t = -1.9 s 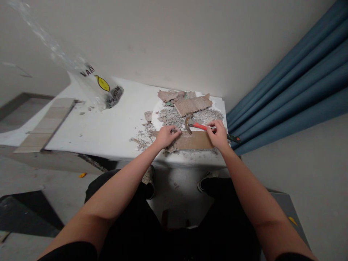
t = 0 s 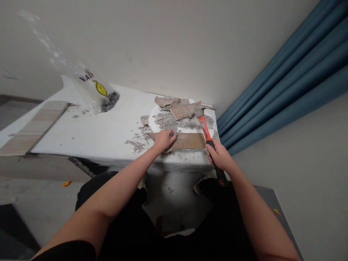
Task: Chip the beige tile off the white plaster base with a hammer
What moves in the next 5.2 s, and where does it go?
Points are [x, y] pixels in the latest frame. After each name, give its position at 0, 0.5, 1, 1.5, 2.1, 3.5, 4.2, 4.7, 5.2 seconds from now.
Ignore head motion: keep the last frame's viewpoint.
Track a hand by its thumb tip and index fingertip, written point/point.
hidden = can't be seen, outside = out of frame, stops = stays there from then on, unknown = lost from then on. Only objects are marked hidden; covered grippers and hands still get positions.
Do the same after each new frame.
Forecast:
claw hammer with red and black handle: [207, 135] [194, 145] [195, 143] [192, 145] [192, 145] [198, 142] [197, 142] [197, 142] [192, 145]
right hand: [208, 146]/[206, 149] [195, 155]/[191, 151] [197, 154]/[194, 150] [196, 155]/[193, 152] [196, 156]/[192, 153] [200, 153]/[196, 150] [200, 153]/[196, 150] [199, 153]/[195, 151] [195, 156]/[192, 155]

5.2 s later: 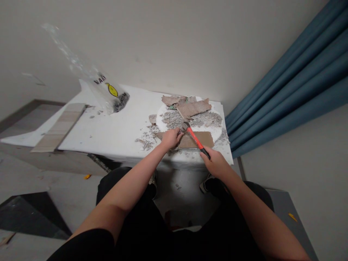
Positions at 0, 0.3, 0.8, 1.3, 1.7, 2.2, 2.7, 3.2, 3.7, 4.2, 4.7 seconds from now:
small metal nail: [181, 132] [180, 132] [171, 127] [174, 126] [177, 128] [182, 131] [182, 129] [183, 129] [181, 126] [181, 130] [181, 130]
left hand: [183, 134]/[180, 134] [184, 134]/[180, 135] [174, 130]/[175, 129] [175, 128]/[176, 130] [178, 132]/[178, 132] [182, 136]/[181, 136] [181, 135]/[180, 135] [184, 136]/[180, 136] [183, 130]/[181, 131] [183, 132]/[179, 134] [183, 133]/[180, 135]

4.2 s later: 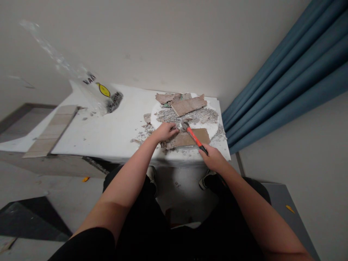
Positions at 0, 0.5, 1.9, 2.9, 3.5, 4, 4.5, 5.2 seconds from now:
small metal nail: [176, 128] [176, 129] [172, 128] [176, 128] [176, 130] [176, 130] [175, 132] [168, 126]
left hand: [178, 131]/[175, 133] [178, 132]/[175, 133] [173, 132]/[173, 131] [178, 131]/[175, 133] [178, 131]/[175, 134] [178, 132]/[175, 134] [179, 135]/[175, 137] [170, 129]/[171, 129]
right hand: [200, 151]/[198, 149] [200, 151]/[198, 150] [198, 149]/[195, 147] [199, 148]/[197, 145] [198, 146]/[195, 142] [197, 149]/[193, 148] [196, 151]/[194, 151] [196, 153]/[194, 154]

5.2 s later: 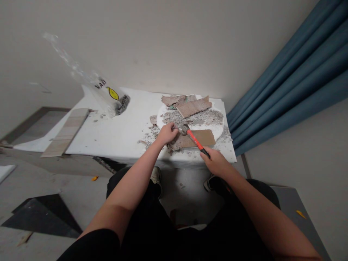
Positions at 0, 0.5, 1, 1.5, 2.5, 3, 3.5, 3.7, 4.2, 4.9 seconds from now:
claw hammer with red and black handle: [198, 144] [204, 138] [204, 141] [204, 140] [208, 134] [205, 137] [204, 132] [203, 131] [202, 131] [206, 132]
small metal nail: [175, 127] [174, 124] [181, 130] [181, 128] [200, 141] [197, 143] [192, 136] [193, 138] [188, 133] [180, 130]
left hand: [176, 130]/[177, 130] [176, 127]/[177, 123] [182, 128]/[180, 129] [180, 124]/[182, 125] [205, 140]/[200, 140] [204, 145]/[199, 143] [194, 138]/[193, 140] [198, 143]/[196, 142] [193, 137]/[191, 139] [183, 132]/[182, 133]
right hand: [202, 153]/[200, 154] [206, 149]/[204, 148] [207, 150]/[204, 147] [206, 150]/[204, 147] [201, 142]/[203, 143] [199, 144]/[203, 147] [199, 141]/[203, 143] [200, 141]/[203, 142] [199, 138]/[201, 140] [202, 141]/[205, 142]

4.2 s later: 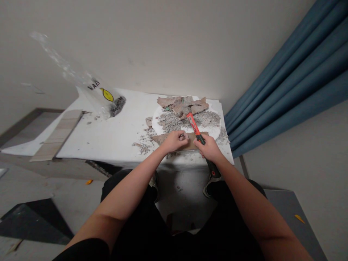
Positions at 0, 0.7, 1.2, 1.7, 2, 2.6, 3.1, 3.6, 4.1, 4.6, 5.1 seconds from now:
claw hammer with red and black handle: [198, 134] [202, 136] [202, 136] [195, 147] [196, 146] [206, 140] [205, 140] [199, 143] [198, 145] stops
small metal nail: [184, 136] [175, 132] [174, 130] [162, 126] [164, 127] [176, 134] [177, 133] [179, 135] [178, 135] [178, 135] [167, 126]
left hand: [188, 141]/[187, 142] [179, 135]/[177, 136] [177, 132]/[176, 134] [168, 126]/[168, 129] [170, 127]/[170, 130] [180, 135]/[178, 137] [180, 135]/[178, 137] [181, 137]/[178, 138] [180, 137]/[178, 139] [181, 138]/[178, 140] [170, 131]/[170, 129]
right hand: [194, 142]/[197, 144] [198, 144]/[200, 146] [197, 143]/[201, 146] [198, 156]/[200, 160] [199, 156]/[201, 159] [207, 149]/[208, 152] [207, 149]/[208, 153] [203, 152]/[206, 158] [202, 155]/[205, 160] [200, 156]/[203, 160] [200, 156]/[201, 160]

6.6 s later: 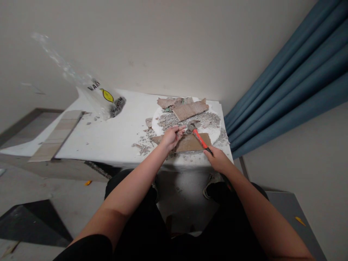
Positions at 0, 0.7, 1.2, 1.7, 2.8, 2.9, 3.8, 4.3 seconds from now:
left hand: [180, 128]/[179, 127] [183, 126]/[186, 133] [182, 133]/[179, 134] [182, 134]/[180, 133] [182, 135]/[180, 135] [182, 135]/[180, 135] [182, 138]/[179, 138] [181, 139]/[179, 137]

